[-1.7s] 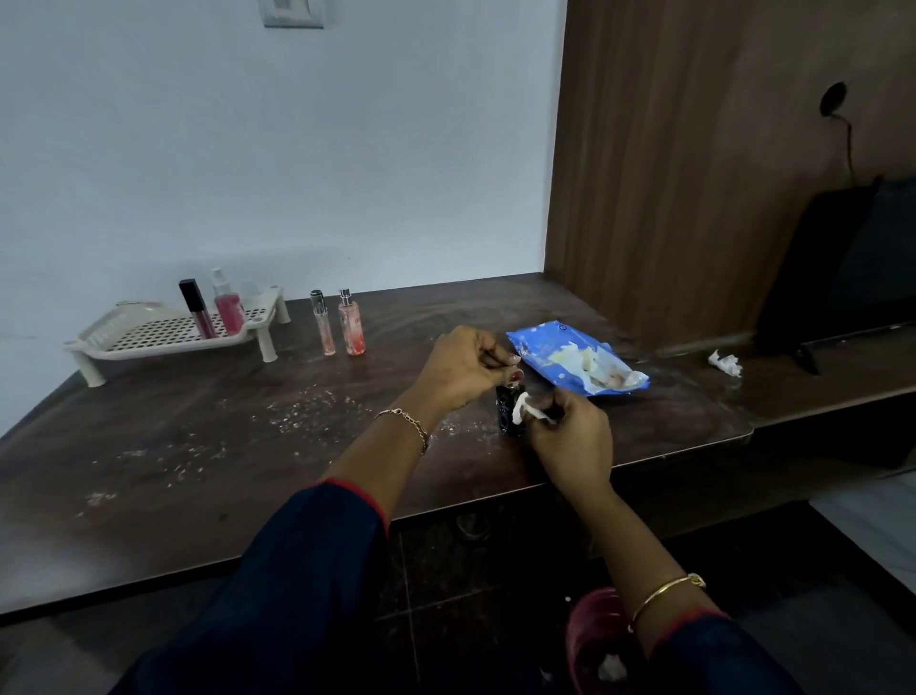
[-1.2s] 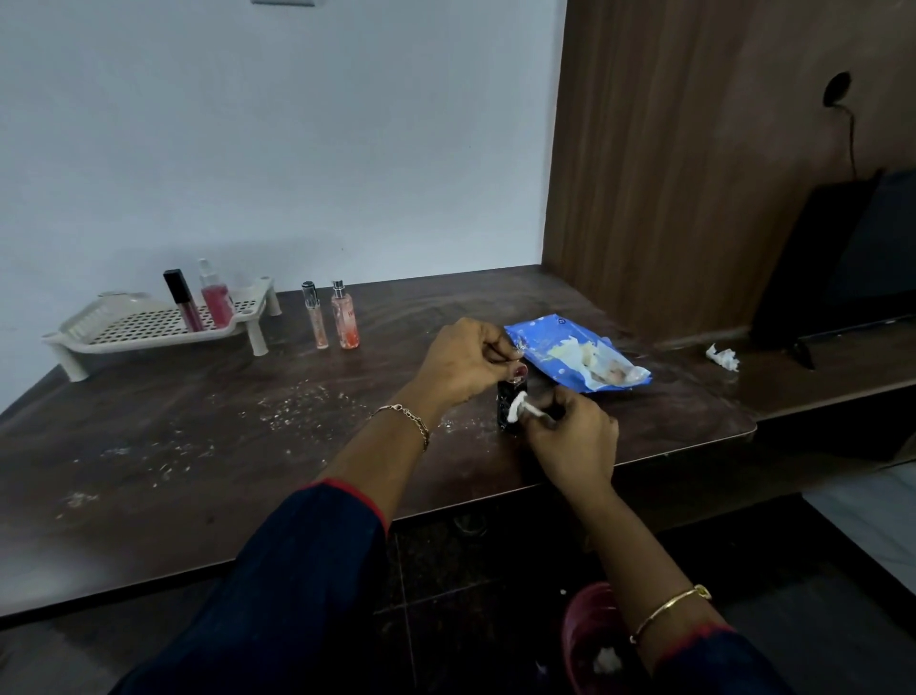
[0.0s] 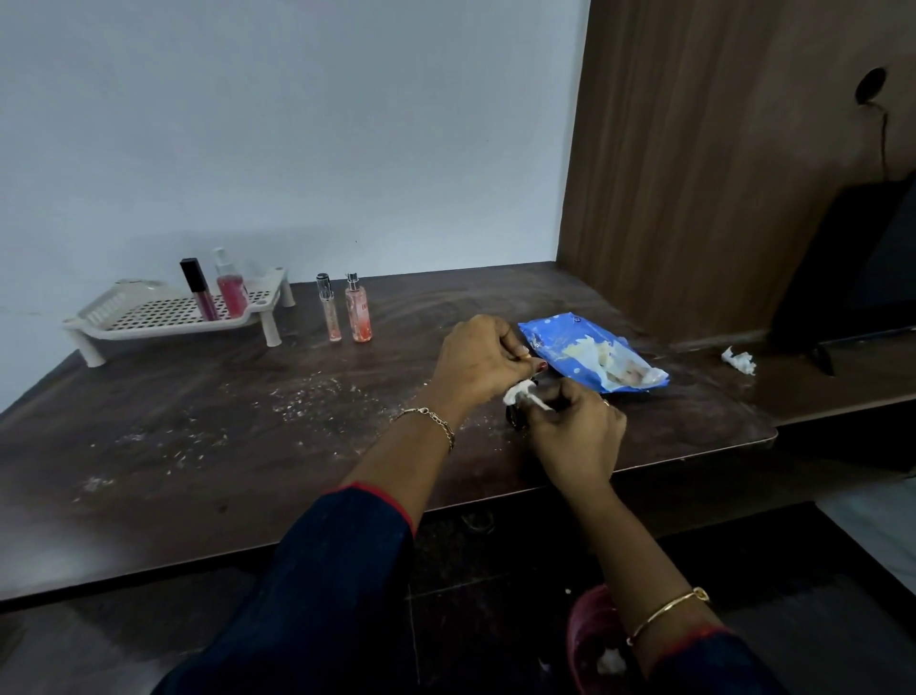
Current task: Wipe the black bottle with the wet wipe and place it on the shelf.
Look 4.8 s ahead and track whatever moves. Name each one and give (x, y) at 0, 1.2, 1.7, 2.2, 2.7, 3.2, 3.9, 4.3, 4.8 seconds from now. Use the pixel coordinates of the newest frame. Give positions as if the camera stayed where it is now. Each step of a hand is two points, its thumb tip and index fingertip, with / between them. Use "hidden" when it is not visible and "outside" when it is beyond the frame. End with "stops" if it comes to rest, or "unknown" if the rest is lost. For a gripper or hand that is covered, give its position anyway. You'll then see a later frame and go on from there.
black bottle with gold top: (517, 408) (526, 398) (529, 398) (527, 392) (519, 402) (521, 395) (519, 400) (493, 394) (457, 382)
white wet wipe: (522, 393) (551, 404) (529, 427) (527, 406) (526, 386) (515, 418) (543, 420) (553, 392) (495, 404)
left hand: (544, 365)/(520, 362) (532, 366)/(529, 355) (535, 369)/(533, 359) (535, 367)/(530, 361) (532, 366)/(513, 361) (535, 367)/(514, 367) (539, 370)/(516, 362) (485, 349)/(464, 356) (431, 343)/(418, 352)
right hand: (524, 395)/(537, 406) (551, 404)/(557, 400) (533, 421)/(545, 430) (530, 406)/(543, 417) (531, 391)/(541, 393) (524, 419)/(531, 419) (553, 420)/(566, 429) (568, 396)/(566, 386) (497, 422)/(491, 411)

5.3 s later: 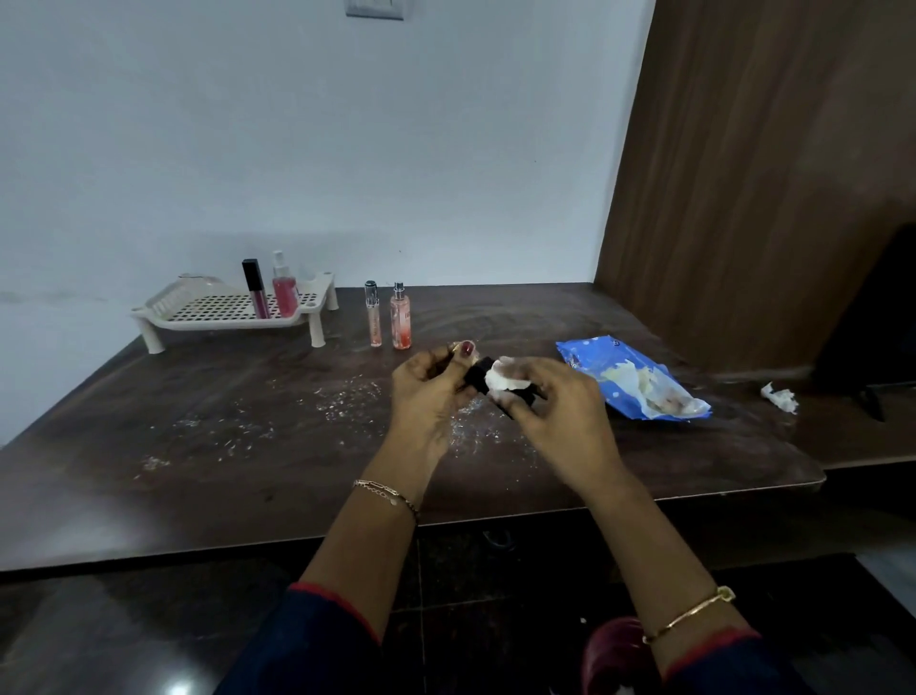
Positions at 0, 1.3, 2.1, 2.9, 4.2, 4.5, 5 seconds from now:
black bottle with gold top: (484, 377) (484, 391) (488, 395) (494, 392) (474, 385) (476, 391) (476, 383)
white wet wipe: (504, 377) (518, 414) (520, 394) (534, 416) (492, 397) (512, 428) (492, 407)
left hand: (472, 348)/(470, 352) (459, 363)/(463, 357) (462, 361)/(466, 353) (468, 364)/(471, 353) (457, 372)/(464, 365) (446, 372)/(454, 363) (451, 367)/(460, 355)
right hand: (496, 390)/(497, 371) (513, 424)/(515, 401) (532, 375)/(514, 380) (516, 405)/(521, 396) (503, 404)/(491, 400) (536, 444)/(517, 430) (512, 426)/(489, 410)

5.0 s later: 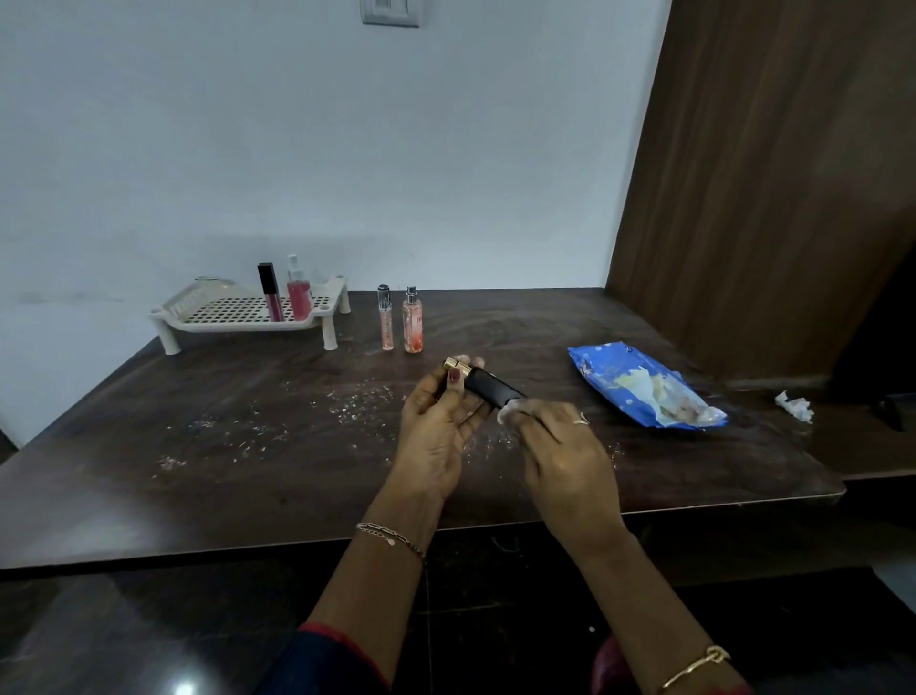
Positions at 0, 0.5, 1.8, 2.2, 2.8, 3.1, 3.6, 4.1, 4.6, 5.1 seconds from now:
black bottle with gold top: (491, 388) (486, 408) (448, 400) (448, 412) (452, 422) (429, 410) (435, 388) (418, 370) (404, 357) (245, 317)
white wet wipe: (507, 413) (535, 379) (498, 412) (447, 386) (445, 390) (464, 447) (470, 389) (474, 400) (446, 378) (294, 350)
left hand: (465, 372)/(475, 360) (458, 372)/(469, 365) (418, 357)/(435, 352) (430, 354)/(456, 348) (437, 363)/(453, 361) (408, 366)/(426, 360) (399, 364)/(413, 361) (374, 355)/(387, 345) (376, 325)/(378, 322) (227, 282)/(224, 280)
right hand: (526, 432)/(503, 415) (529, 376)/(525, 359) (523, 428)/(495, 408) (470, 393)/(440, 381) (469, 403)/(444, 393) (481, 451)/(451, 455) (476, 391)/(472, 372) (488, 403)/(473, 387) (425, 373)/(443, 356) (279, 348)/(282, 346)

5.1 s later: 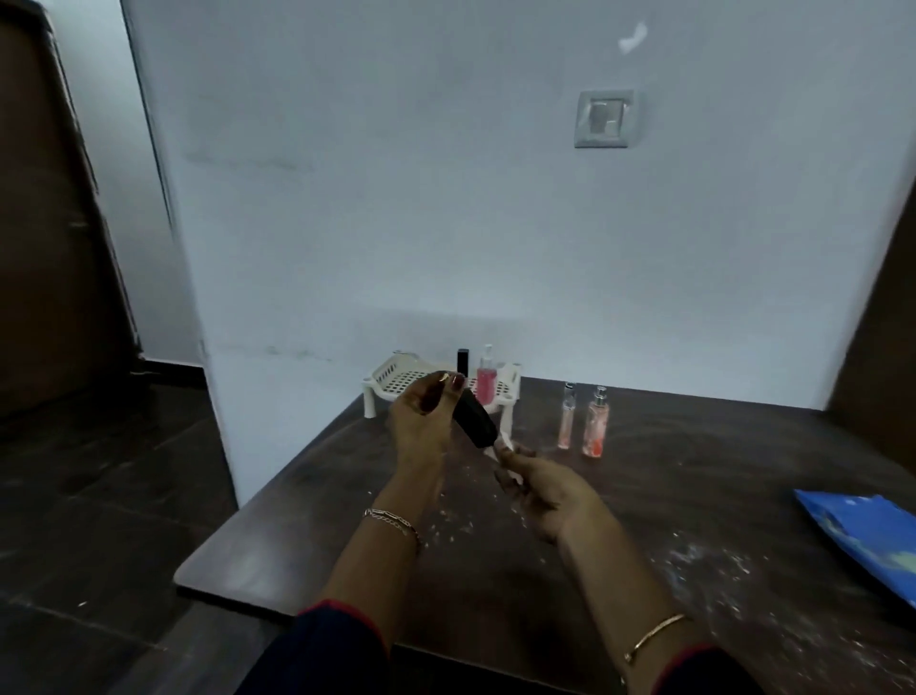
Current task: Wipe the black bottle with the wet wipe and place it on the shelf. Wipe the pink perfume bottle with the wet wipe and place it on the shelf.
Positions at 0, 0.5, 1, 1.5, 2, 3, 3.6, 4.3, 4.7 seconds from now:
black bottle with gold top: (472, 416) (436, 372) (440, 383) (446, 385) stops
white wet wipe: (504, 451) (486, 427) (485, 429) (538, 437) (659, 471) (863, 576) (839, 559) (817, 564) (798, 569)
wide pink perfume bottle with silver top: (595, 424) (595, 424) (595, 424) (595, 424) (595, 424) (798, 555) (799, 572) (797, 567) (788, 555)
left hand: (459, 379)/(452, 375) (441, 342)/(432, 342) (454, 359)/(443, 359) (498, 349)/(484, 326) (597, 391)/(611, 386) (828, 515)/(810, 499) (822, 526)/(826, 516) (827, 526)/(822, 513) (813, 514)/(797, 499)
right hand: (490, 447)/(493, 445) (481, 427)/(487, 424) (480, 430)/(485, 426) (534, 432)/(537, 433) (665, 463)/(662, 466) (882, 591)/(873, 570) (824, 558)/(862, 572) (824, 561)/(850, 581) (799, 565)/(823, 584)

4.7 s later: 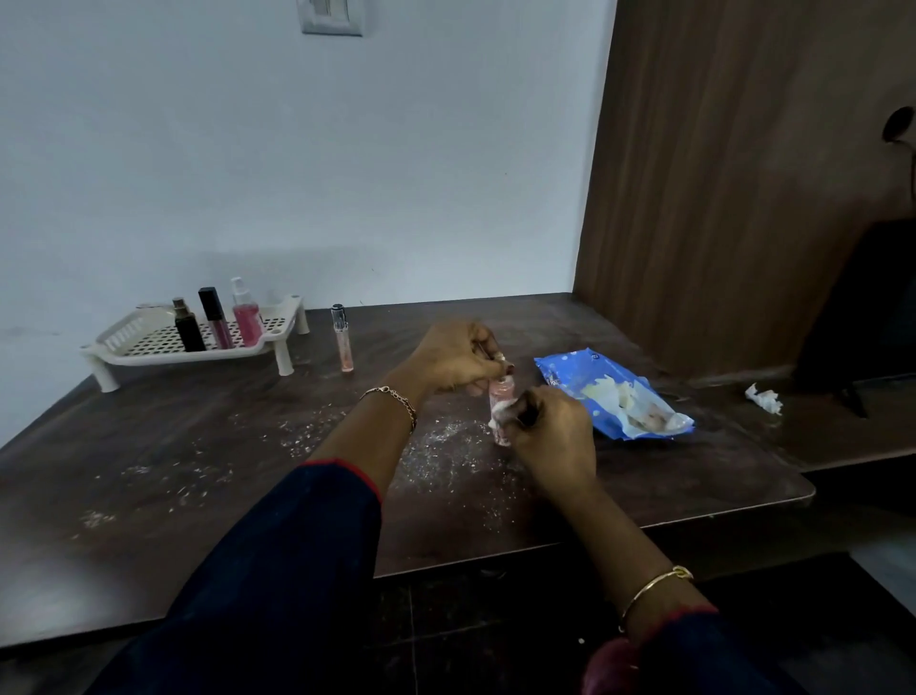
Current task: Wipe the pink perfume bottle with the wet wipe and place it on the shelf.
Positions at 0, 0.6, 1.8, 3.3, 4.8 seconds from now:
white wet wipe: (502, 416) (509, 390) (510, 418) (521, 397) (491, 438)
left hand: (508, 370)/(499, 361) (523, 367)/(508, 363) (529, 367)/(505, 367) (526, 377)/(509, 372) (525, 377)/(513, 369)
right hand: (504, 412)/(518, 421) (511, 394)/(528, 403) (505, 419)/(527, 421) (522, 398)/(529, 396) (505, 439)/(496, 434)

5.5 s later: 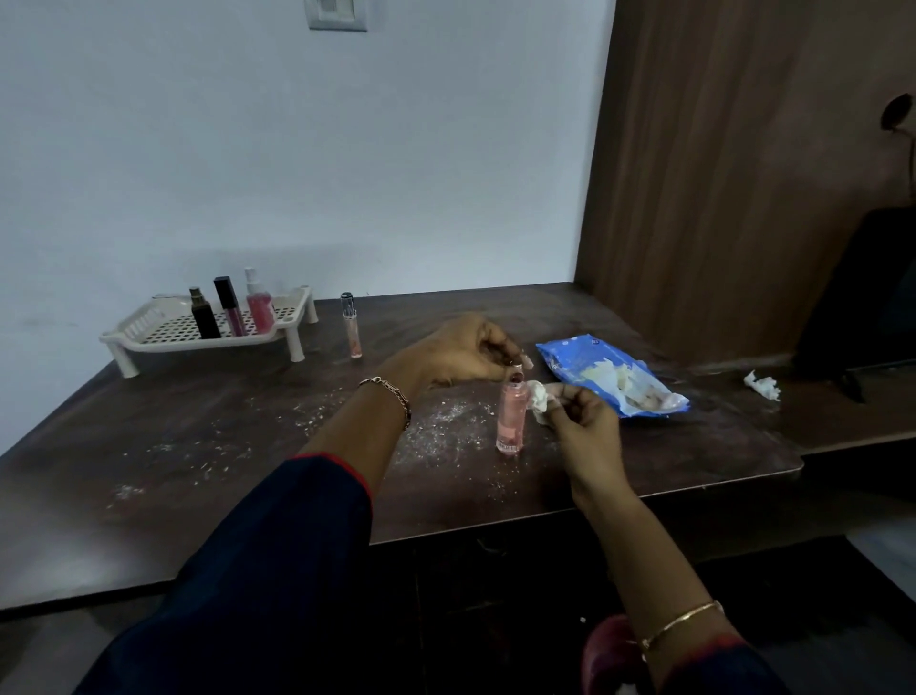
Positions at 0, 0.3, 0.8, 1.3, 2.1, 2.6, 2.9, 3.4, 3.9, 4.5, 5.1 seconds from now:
white wet wipe: (538, 400) (509, 417) (503, 413) (503, 428) (495, 397) (494, 448) (506, 442) (506, 383) (508, 426) (501, 382) (505, 431)
wide pink perfume bottle with silver top: (512, 414) (507, 408) (506, 409) (499, 408) (496, 423) (495, 406) (493, 406) (497, 407) (489, 401) (500, 411) (484, 403)
left hand: (511, 378)/(520, 364) (503, 374)/(508, 358) (499, 373)/(504, 361) (490, 371)/(495, 357) (507, 379)/(499, 368) (503, 376)/(493, 364) (488, 379)/(488, 364) (493, 375)/(504, 352) (486, 367)/(476, 361) (502, 369)/(492, 359) (481, 370)/(479, 359)
right hand: (543, 402)/(543, 393) (507, 418)/(526, 422) (505, 411)/(523, 418) (505, 426)/(524, 431) (490, 391)/(511, 398) (492, 440)/(512, 446) (509, 433)/(526, 439) (501, 390)/(513, 380) (504, 427)/(522, 431) (501, 379)/(515, 392) (497, 432)/(514, 431)

